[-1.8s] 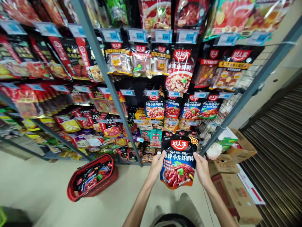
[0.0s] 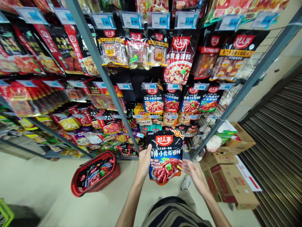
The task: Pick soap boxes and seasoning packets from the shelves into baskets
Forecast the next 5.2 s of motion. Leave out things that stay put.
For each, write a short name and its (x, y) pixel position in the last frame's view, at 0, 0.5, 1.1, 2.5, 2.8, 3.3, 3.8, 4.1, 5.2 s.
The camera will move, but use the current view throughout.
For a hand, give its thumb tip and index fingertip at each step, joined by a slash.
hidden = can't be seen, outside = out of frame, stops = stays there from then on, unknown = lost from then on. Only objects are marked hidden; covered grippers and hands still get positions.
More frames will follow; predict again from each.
black and blue crayfish seasoning packet with orange bottom: (165, 156) (168, 148) (170, 144) (178, 150) (190, 145) (213, 130) (201, 107) (198, 100) (195, 98)
left hand: (152, 145)/(152, 155) (153, 139)/(159, 140) (162, 147)/(162, 142) (168, 147)/(171, 149) (180, 140)/(183, 143) (204, 122)/(199, 121) (197, 95)/(193, 100) (193, 88)/(190, 93) (187, 86)/(185, 91)
right hand: (188, 162)/(182, 160) (183, 159)/(181, 157) (185, 158)/(184, 155) (187, 156)/(185, 157) (205, 150)/(202, 148) (222, 117)/(217, 117) (209, 94)/(206, 98) (206, 86)/(203, 89) (203, 84)/(200, 87)

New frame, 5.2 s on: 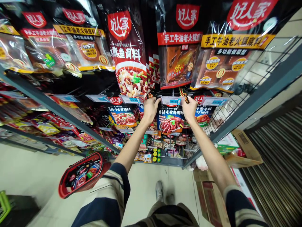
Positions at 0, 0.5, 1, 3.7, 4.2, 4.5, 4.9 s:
black and blue crayfish seasoning packet with red bottom: hidden hidden hidden (82, 180) (82, 180) (79, 176) (57, 180)
left hand: (160, 98)/(156, 106) (166, 125)/(162, 125) (164, 128)/(161, 129) (69, 214)/(69, 218) outside unknown
right hand: (183, 97)/(181, 99) (178, 121)/(181, 122) (178, 127)/(179, 126) (109, 191)/(113, 194) (83, 179)/(86, 180) (75, 179)/(79, 179) (45, 183)/(54, 180)

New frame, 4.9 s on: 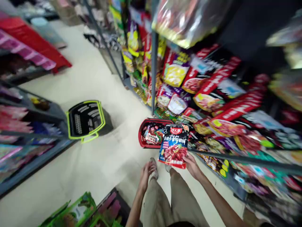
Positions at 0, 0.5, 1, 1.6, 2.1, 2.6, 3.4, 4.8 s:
black and blue crayfish seasoning packet with red bottom: (174, 146) outside outside outside hidden hidden hidden outside
left hand: (149, 161)/(154, 161) outside unknown
right hand: (182, 155)/(179, 150) outside unknown

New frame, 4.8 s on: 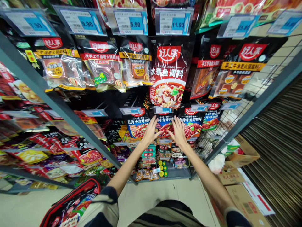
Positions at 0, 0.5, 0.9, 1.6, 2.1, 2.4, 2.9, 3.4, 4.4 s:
left hand: (163, 130)/(159, 118) (155, 115)/(156, 115) (163, 127)/(160, 114) (151, 129)/(151, 120) (156, 114)/(157, 117) (153, 120)/(157, 123) (160, 113)/(159, 113) (161, 113)/(160, 115) (155, 113)/(156, 114)
right hand: (169, 130)/(171, 120) (175, 115)/(175, 116) (168, 124)/(168, 112) (172, 123)/(171, 116) (174, 114)/(172, 116) (176, 113)/(176, 112) (182, 100)/(180, 104) unknown

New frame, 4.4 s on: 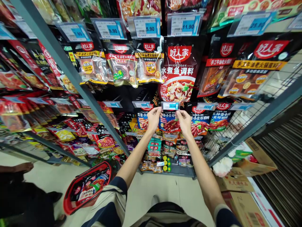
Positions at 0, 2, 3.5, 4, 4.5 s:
black and blue crayfish seasoning packet with green bottom: hidden (82, 190) (167, 196) (187, 182) (232, 161)
left hand: (161, 106)/(162, 108) outside (162, 186)/(165, 181) (182, 166)/(182, 169) (220, 144)/(212, 150)
right hand: (177, 112)/(176, 112) (83, 185)/(86, 186) (190, 185)/(186, 183) (214, 175)/(207, 174) (249, 145)/(240, 142)

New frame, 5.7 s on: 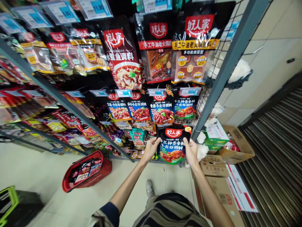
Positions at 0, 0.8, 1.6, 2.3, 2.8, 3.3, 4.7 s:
black and blue crayfish seasoning packet with green bottom: (173, 144) (182, 115) (184, 109) (186, 109) (183, 108) (185, 106) (185, 104)
left hand: (162, 137)/(159, 144) (180, 99)/(179, 104) (181, 90)/(181, 94) (181, 118)/(177, 107) (173, 114)/(173, 116) (175, 111)/(175, 112) (167, 117)/(169, 109)
right hand: (185, 139)/(183, 139) (191, 98)/(193, 100) (194, 94)/(196, 91) (188, 125)/(196, 119) (186, 131)/(190, 129) (188, 123)/(186, 125) (182, 117)/(189, 111)

